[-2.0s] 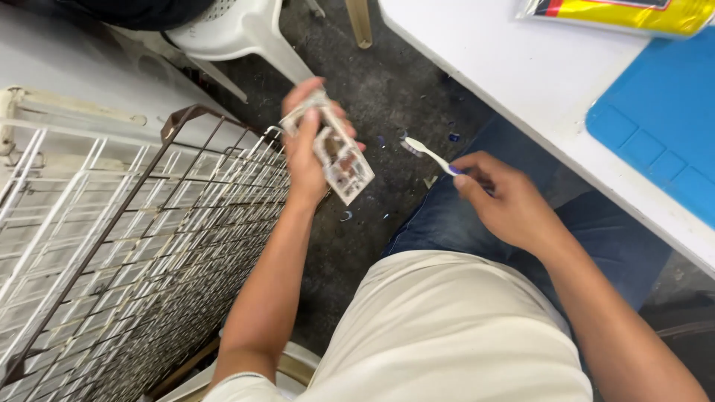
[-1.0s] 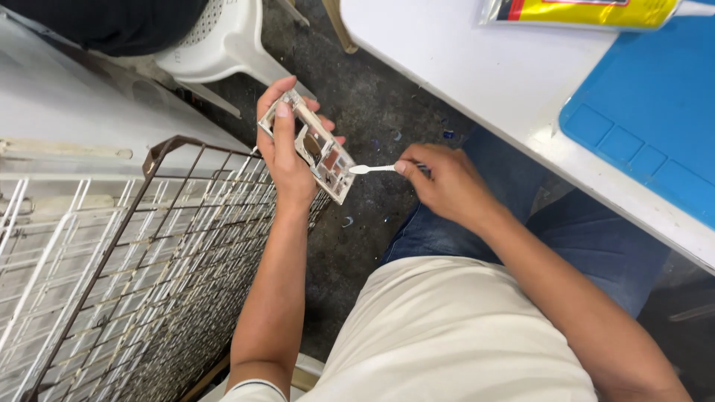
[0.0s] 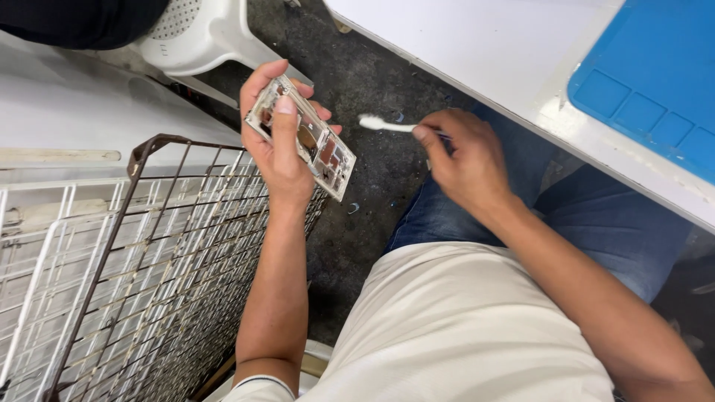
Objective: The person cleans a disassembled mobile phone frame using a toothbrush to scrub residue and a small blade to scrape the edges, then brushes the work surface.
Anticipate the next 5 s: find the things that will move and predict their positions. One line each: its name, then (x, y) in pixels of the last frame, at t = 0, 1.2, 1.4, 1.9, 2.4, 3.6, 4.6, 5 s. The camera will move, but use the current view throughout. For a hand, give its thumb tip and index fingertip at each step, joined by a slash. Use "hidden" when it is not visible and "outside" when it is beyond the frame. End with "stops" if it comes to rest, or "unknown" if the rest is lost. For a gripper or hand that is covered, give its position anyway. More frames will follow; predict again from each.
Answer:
silver phone frame: (304, 138) (294, 135) (301, 143) (320, 126) outside outside outside outside
white and purple toothbrush: (411, 128) (384, 174) (391, 155) (483, 194) outside outside stops
left hand: (282, 97)/(283, 66) (265, 105)/(266, 72) (275, 104)/(271, 72) (346, 125)/(340, 89) outside outside outside outside
right hand: (413, 134)/(412, 135) (389, 169)/(393, 189) (392, 157)/(392, 163) (508, 211)/(488, 196) outside outside outside outside

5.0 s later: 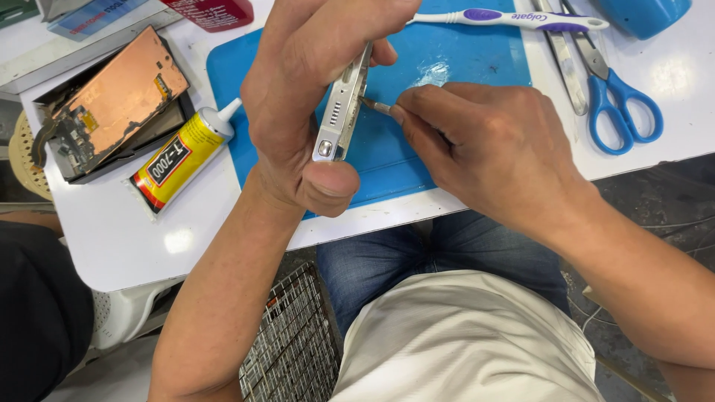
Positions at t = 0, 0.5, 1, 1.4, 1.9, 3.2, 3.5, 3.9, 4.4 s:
silver phone frame: (344, 96) (334, 92) (328, 88) (317, 88) (307, 77) (290, 85) (295, 90) (289, 88) (299, 92)
left hand: (320, 180)/(394, 26) (296, 163)/(375, 36) (283, 166)/(365, 24) (269, 154)/(353, 15) (253, 140)/outside (213, 145)/outside (230, 156)/outside (219, 151)/outside (244, 164)/outside
right hand: (407, 116)/(417, 125) (406, 114)/(418, 125) (405, 118)/(414, 123) (409, 114)/(427, 130) (407, 113)/(425, 128) (400, 117)/(401, 120) (404, 115)/(413, 124) (402, 120)/(402, 121) (401, 120)/(407, 126)

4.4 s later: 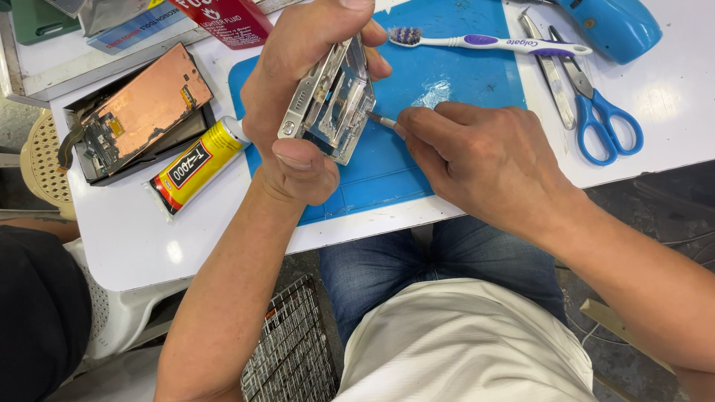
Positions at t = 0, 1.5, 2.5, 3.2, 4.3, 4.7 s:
silver phone frame: (331, 97) (316, 90) (320, 95) (323, 93) (325, 87) (320, 92)
left hand: (283, 157)/(357, 21) (250, 136)/(337, 9) (262, 145)/(346, 15) (278, 126)/(356, 8) (282, 122)/(363, 15) (263, 125)/(347, 0)
right hand: (410, 130)/(415, 135) (407, 129)/(405, 125) (408, 131)/(407, 127) (438, 131)/(408, 132) (432, 116)/(417, 126) (413, 123)/(416, 117)

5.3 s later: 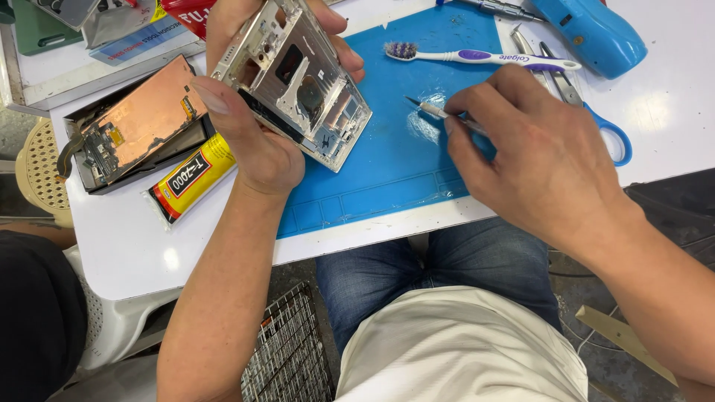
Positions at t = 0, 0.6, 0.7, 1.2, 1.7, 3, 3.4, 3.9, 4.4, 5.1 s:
silver phone frame: (296, 85) (292, 83) (287, 85) (114, 401) (313, 361) (135, 387) (105, 400) (107, 396) outside outside
white and purple toothbrush: (483, 57) (483, 57) (483, 57) (470, 116) (316, 255) (245, 307) (217, 315) (234, 330) (230, 321) (236, 343)
metal craft knife: (456, 119) (450, 102) (447, 102) (465, 121) (465, 121) hidden hidden hidden hidden hidden
left hand: (201, 97)/outside (193, 89)/(323, 24) (189, 96)/(314, 25) outside/(61, 360) (287, 339)/(296, 325) outside/(88, 359) outside/(57, 388) outside/(59, 378) outside outside
right hand: (453, 123)/(454, 113) (451, 99)/(459, 94) (452, 89)/(460, 80) (497, 122)/(485, 93) (369, 294)/(315, 258) (249, 305)/(259, 307) (234, 316)/(242, 318) (241, 327)/(251, 331) (239, 322)/(241, 329) (244, 338)/(246, 347)

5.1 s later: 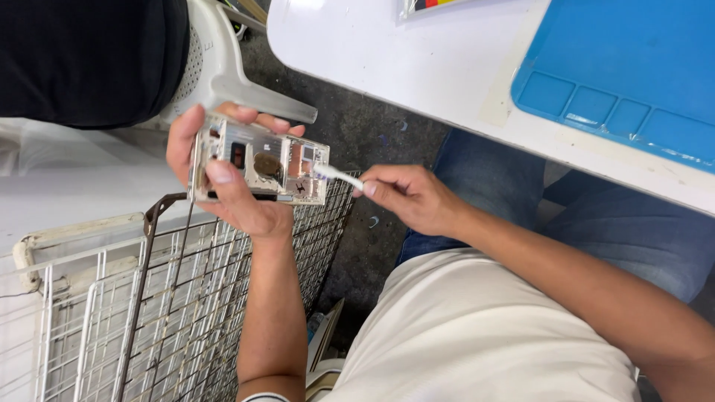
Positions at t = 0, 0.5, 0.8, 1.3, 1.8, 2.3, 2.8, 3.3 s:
silver phone frame: (260, 161) (256, 163) (246, 166) (265, 158) (261, 162) (262, 160) (267, 157) (309, 166)
white and purple toothbrush: (360, 184) (401, 126) (383, 170) (360, 208) (373, 187) (372, 176) (367, 180) (370, 196)
left hand: (215, 161)/(201, 112) (192, 156)/(189, 109) (174, 163)/(174, 110) (206, 143)/(212, 102) (208, 150)/(209, 106) (221, 143)/(222, 97) (225, 131)/(222, 89) (238, 120)/(304, 85)
right hand: (368, 185)/(357, 193) (397, 141)/(391, 142) (388, 179)/(384, 184) (364, 213)/(369, 220) (383, 183)/(382, 183) (377, 181)/(377, 180) (380, 181)/(376, 177) (379, 191)/(384, 190)

